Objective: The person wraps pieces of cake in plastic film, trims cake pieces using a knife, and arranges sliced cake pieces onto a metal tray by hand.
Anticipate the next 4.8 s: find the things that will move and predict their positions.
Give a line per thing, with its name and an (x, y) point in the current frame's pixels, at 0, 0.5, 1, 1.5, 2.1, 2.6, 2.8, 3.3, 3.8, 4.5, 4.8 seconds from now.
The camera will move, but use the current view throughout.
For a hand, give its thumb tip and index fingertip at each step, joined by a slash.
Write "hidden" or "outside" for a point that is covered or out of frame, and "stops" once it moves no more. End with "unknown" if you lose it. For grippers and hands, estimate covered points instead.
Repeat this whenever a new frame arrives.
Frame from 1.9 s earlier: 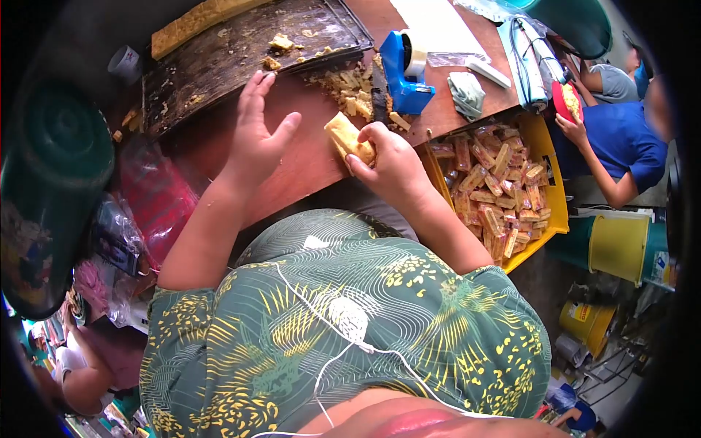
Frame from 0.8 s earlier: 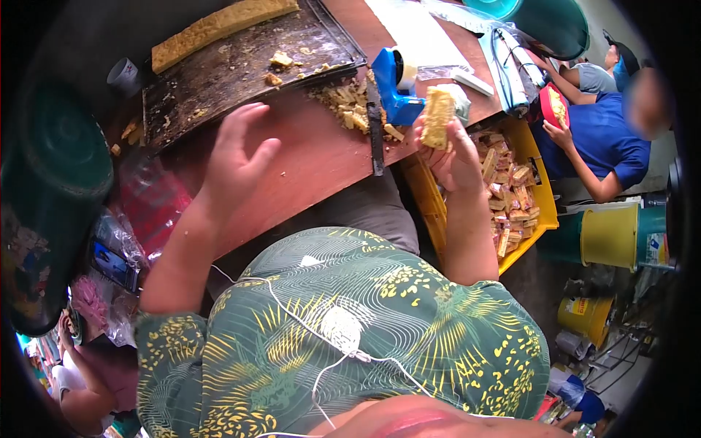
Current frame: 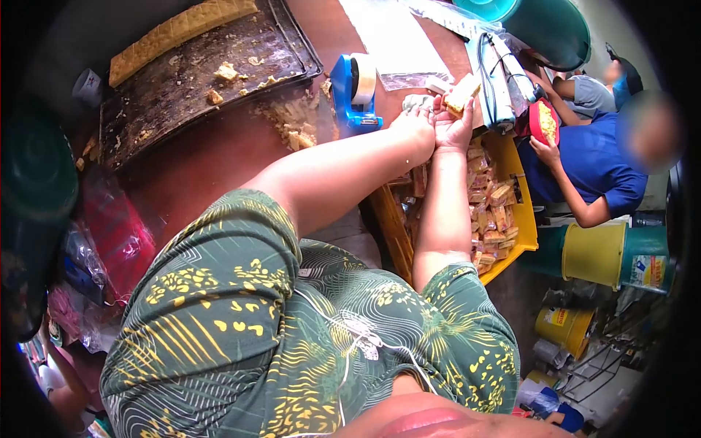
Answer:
stacked yellow cake piece: (461, 94) (455, 88) (459, 89) (206, 209) (245, 153) (201, 196) (187, 213) (185, 212) (188, 211) (193, 230) (193, 230)
clear plastic wrapper with red print: hidden hidden hidden (124, 233) (101, 236) (207, 217) (205, 223) (202, 224) (204, 222) (200, 208) (193, 227)
left hand: (429, 132)/(426, 109) (410, 156)/(414, 132) (237, 234)/(250, 215) (128, 227)/(118, 231) (81, 211)/(87, 208) (191, 230)/(165, 197) (197, 242)/(166, 206) (196, 241)/(165, 204) (198, 241)/(167, 204) (182, 183)/(175, 172) (175, 227)/(170, 179)
right hand: (473, 100)/(459, 90) (461, 87)/(461, 93) (461, 87)/(463, 90) (221, 213)/(220, 191) (256, 157)/(268, 138) (216, 206)/(218, 184) (203, 216)/(192, 192) (206, 219)/(199, 194) (206, 215)/(196, 184) (240, 261)/(236, 254) (211, 218)/(206, 207)

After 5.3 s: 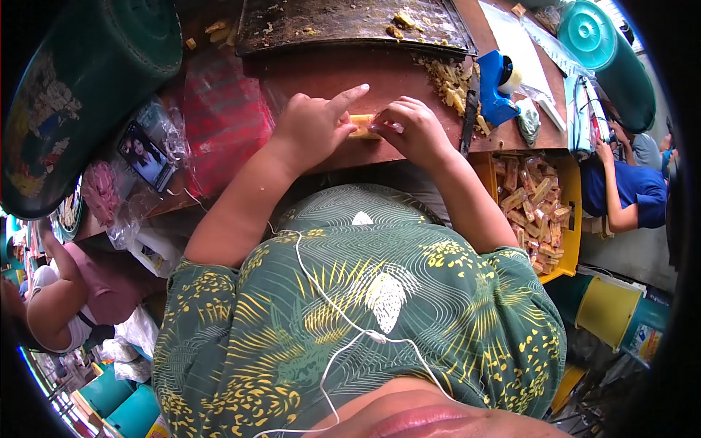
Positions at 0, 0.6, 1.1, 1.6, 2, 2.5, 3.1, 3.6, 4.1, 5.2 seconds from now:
stacked yellow cake piece: (363, 126) (363, 127) (365, 124) (364, 129) (366, 133) (378, 101) (376, 126) (378, 129) (374, 127) (481, 133)
clear plastic wrapper with red print: (364, 125) (365, 126) (368, 124) (367, 130) (368, 133) (378, 101) (376, 126) (378, 129) (374, 127) (481, 133)
left hand: (352, 129)/(365, 85) (324, 121)/(333, 112) (323, 122)/(323, 111) (326, 133)/(327, 124) (327, 123)/(329, 121) (360, 107)/(364, 92) (380, 154)/(373, 101) (379, 154)/(376, 106) (380, 154)/(373, 100) (367, 104)/(371, 94)
right hand: (376, 130)/(381, 125) (397, 117)/(397, 121) (394, 128)/(397, 121) (404, 136)/(397, 131) (401, 135)/(397, 131) (389, 134)/(403, 95) (524, 96)/(527, 91) (506, 111)/(512, 121) (377, 155)/(382, 142) (487, 145)/(489, 126)

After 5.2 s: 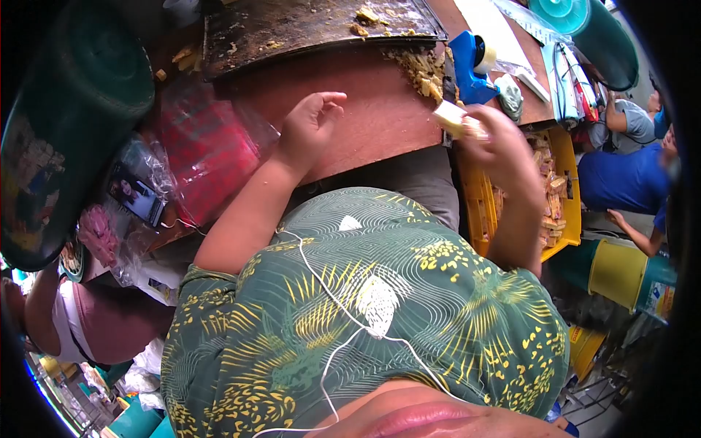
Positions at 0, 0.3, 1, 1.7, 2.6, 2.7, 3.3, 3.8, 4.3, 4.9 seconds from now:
yellow cake slice: hidden hidden hidden hidden hidden outside outside (343, 4) (269, 31) (266, 33)
left hand: (339, 110)/(342, 98) (344, 113)/(339, 122) (294, 66)/(358, 63) (355, 82)/(357, 60) (350, 81)/(338, 52) (350, 84)/(338, 54) (351, 85)/(344, 62) (351, 85)/(345, 65) stops
right hand: (467, 133)/(466, 113) (531, 127)/(531, 111) (321, 86)/(353, 49) outside outside outside outside (357, 5)/outside (265, 14)/outside (336, 1)/outside

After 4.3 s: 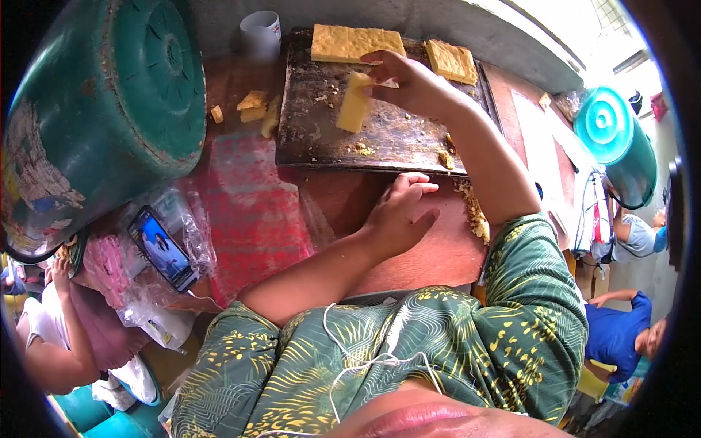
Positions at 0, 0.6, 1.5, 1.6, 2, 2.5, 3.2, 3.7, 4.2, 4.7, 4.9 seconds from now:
yellow cake slice: hidden (440, 87) (382, 109) stops
yellow cake slice: hidden hidden (378, 55) (379, 57) (387, 53) (394, 66) (308, 133) (302, 128) stops
yellow cake slice: hidden hidden (396, 62) (396, 64) (406, 65) (402, 77) (345, 148) (326, 127) stops
pair of yellow cake slices: hidden hidden hidden hidden (344, 46) (344, 46) (344, 46) (348, 47) (353, 60) (381, 58) (424, 89)
left hand: (434, 215)/(434, 188) (431, 216)/(432, 189) (432, 215)/(428, 182) (432, 213)/(426, 179) (431, 216)/(426, 181) (431, 217)/(430, 189) (433, 218)/(430, 190) (432, 217)/(425, 183) (432, 213)/(411, 161) (432, 212)/(416, 166) (433, 212)/(417, 166)
right hand: (367, 93)/(365, 59) (427, 85)/(433, 55) (356, 38)/(371, 25) (352, 42)/(365, 32) (388, 46)/(393, 22) (419, 88)/(413, 63) (311, 135)/(306, 106) (325, 26)/(333, 24) (323, 44)/(335, 29) (382, 53)/(382, 27) (423, 72)/(416, 55)

